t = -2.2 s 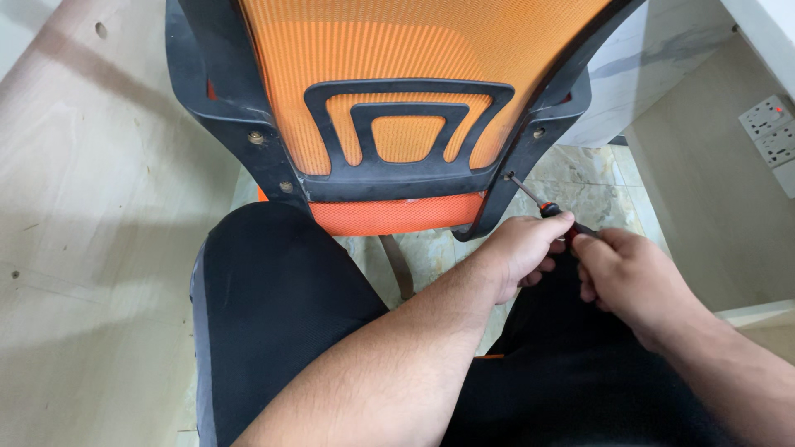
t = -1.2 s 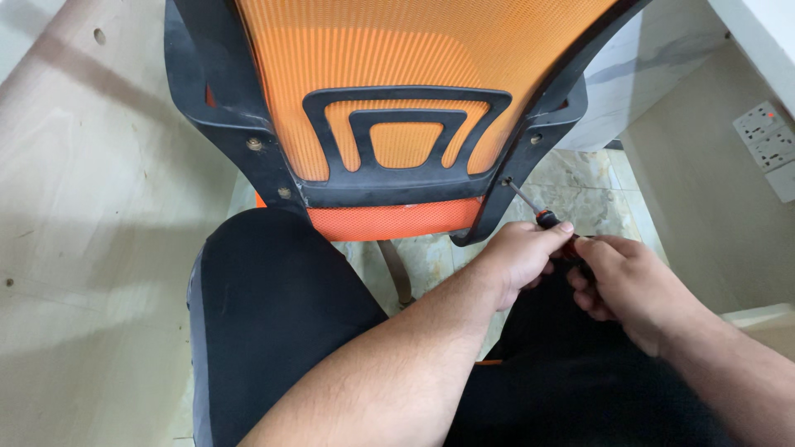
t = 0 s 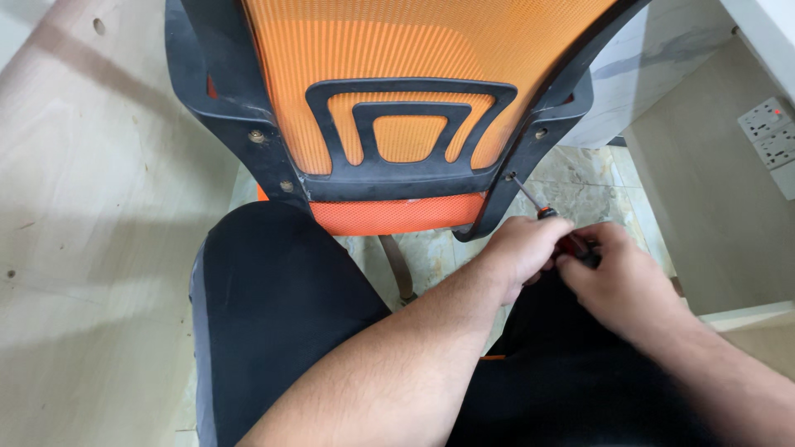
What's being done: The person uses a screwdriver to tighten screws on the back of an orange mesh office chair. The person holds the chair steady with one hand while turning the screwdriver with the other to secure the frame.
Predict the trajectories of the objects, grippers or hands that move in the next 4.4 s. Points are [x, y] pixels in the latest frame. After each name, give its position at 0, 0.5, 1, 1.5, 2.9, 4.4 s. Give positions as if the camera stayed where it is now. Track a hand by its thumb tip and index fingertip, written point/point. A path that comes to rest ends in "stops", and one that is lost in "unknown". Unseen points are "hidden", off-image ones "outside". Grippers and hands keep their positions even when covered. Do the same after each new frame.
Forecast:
left hand: [571, 225]/[569, 246] [567, 228]/[572, 244] [567, 221]/[568, 242] [571, 219]/[571, 240] [574, 210]/[575, 237] [513, 203]/[479, 176]
right hand: [562, 255]/[580, 231] [576, 252]/[581, 251] [580, 244]/[576, 258] [589, 236]/[574, 252] [581, 239]/[578, 252] [585, 234]/[570, 238]

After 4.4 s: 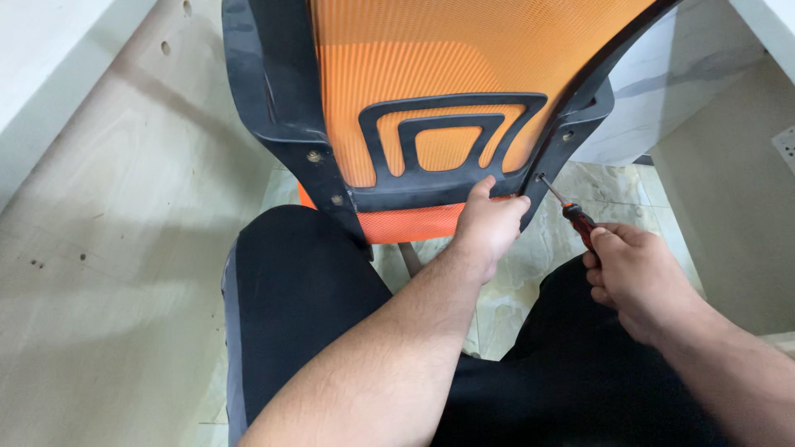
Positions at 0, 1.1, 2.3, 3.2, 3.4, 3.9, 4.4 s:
red and black screwdriver: [578, 219] [530, 185] [467, 199] [507, 210] stops
orange mesh office chair: [431, 120] [390, 118] [416, 111] [429, 114] [429, 113] [427, 114] [419, 111]
left hand: [525, 205]/[490, 181] [440, 195]/[414, 180] [383, 198]/[360, 203] [427, 204]/[403, 213] [428, 203]/[398, 211] [431, 187]/[429, 230] [430, 179]/[442, 226]
right hand: [596, 232]/[581, 236] [542, 195]/[535, 204] [506, 212]/[495, 212] [551, 223]/[537, 223] [553, 228]/[533, 226] [553, 224]/[531, 223] [558, 223]/[535, 222]

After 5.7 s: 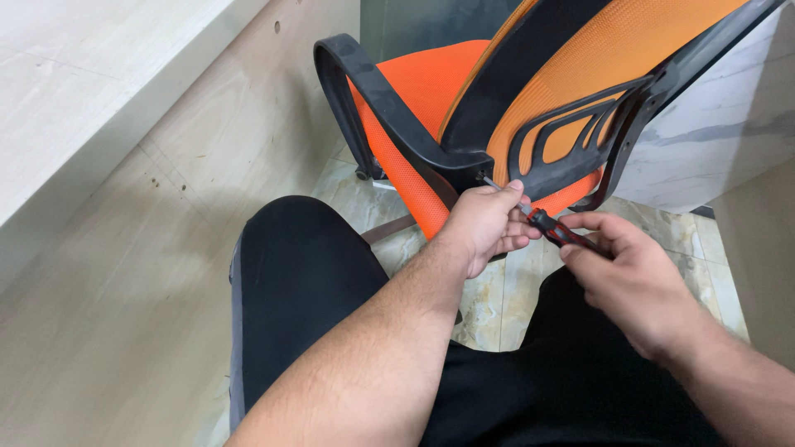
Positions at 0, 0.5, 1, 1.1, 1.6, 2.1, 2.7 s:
right hand: [571, 255]/[564, 236] [550, 256]/[552, 226] [552, 261]/[547, 239] [565, 232]/[538, 239] [565, 230]/[541, 236] [562, 229]/[539, 237] [558, 239]/[546, 232]

